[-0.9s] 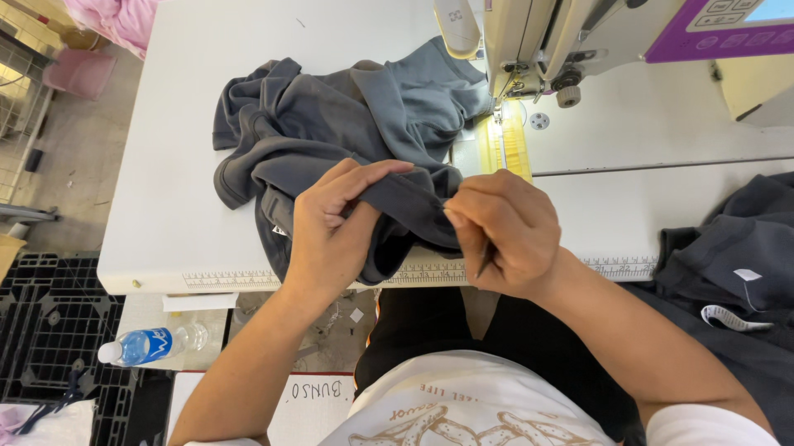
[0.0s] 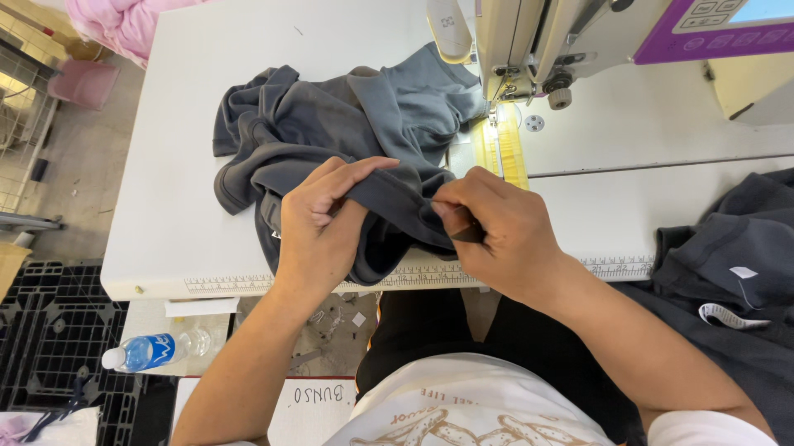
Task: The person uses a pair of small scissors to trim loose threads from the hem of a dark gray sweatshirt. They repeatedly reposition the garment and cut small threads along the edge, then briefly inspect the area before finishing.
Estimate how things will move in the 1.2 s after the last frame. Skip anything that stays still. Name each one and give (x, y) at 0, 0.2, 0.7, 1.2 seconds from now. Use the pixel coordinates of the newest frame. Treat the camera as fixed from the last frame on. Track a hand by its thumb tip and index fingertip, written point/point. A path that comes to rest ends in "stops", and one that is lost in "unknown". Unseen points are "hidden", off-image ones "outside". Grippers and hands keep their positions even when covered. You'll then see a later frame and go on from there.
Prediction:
small scissors: (470, 232) (500, 228) (540, 215) (523, 173)
left hand: (374, 180)/(391, 165) (374, 179)/(390, 166) (271, 170)/(292, 137) (270, 178)/(285, 170)
right hand: (445, 200)/(435, 208) (456, 207)/(443, 216) (499, 198)/(504, 212) (483, 172)/(471, 166)

